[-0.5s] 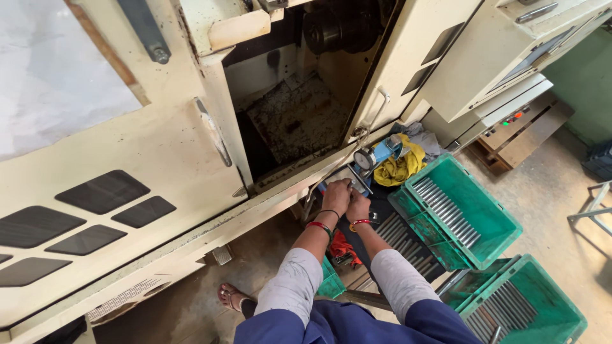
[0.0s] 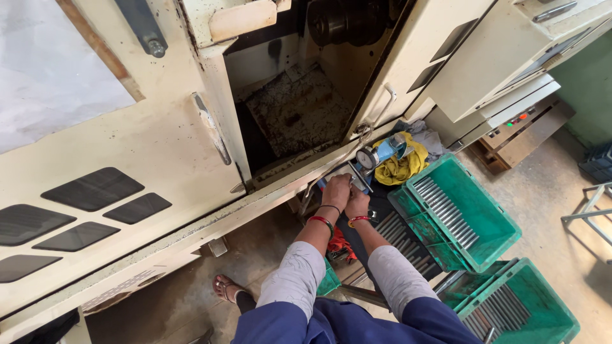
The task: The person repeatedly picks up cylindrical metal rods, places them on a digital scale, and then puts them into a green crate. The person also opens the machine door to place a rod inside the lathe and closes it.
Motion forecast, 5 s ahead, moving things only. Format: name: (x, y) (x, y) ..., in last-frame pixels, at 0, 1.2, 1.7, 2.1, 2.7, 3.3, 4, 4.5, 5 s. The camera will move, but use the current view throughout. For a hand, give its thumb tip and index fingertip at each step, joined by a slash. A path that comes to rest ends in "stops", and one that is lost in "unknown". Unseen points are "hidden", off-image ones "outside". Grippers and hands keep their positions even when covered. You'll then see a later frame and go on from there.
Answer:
cylindrical metal rod: (352, 184) (357, 172) (358, 171) (357, 171) (358, 170) (357, 182) (421, 204) (480, 227) (469, 230)
left hand: (348, 182)/(351, 176) (352, 173)/(354, 170) (352, 172)/(354, 170) (351, 172)/(355, 168) (351, 173)/(355, 169) (355, 182)/(356, 182) (421, 203)/(423, 198) (446, 215)/(459, 210) (438, 233)/(452, 225)
right hand: (345, 183)/(345, 176) (346, 171)/(348, 170) (347, 170)/(349, 168) (346, 170)/(348, 168) (347, 170)/(349, 166) (346, 181)/(348, 178) (418, 205)/(420, 200) (466, 221)/(470, 225) (460, 226)/(467, 232)

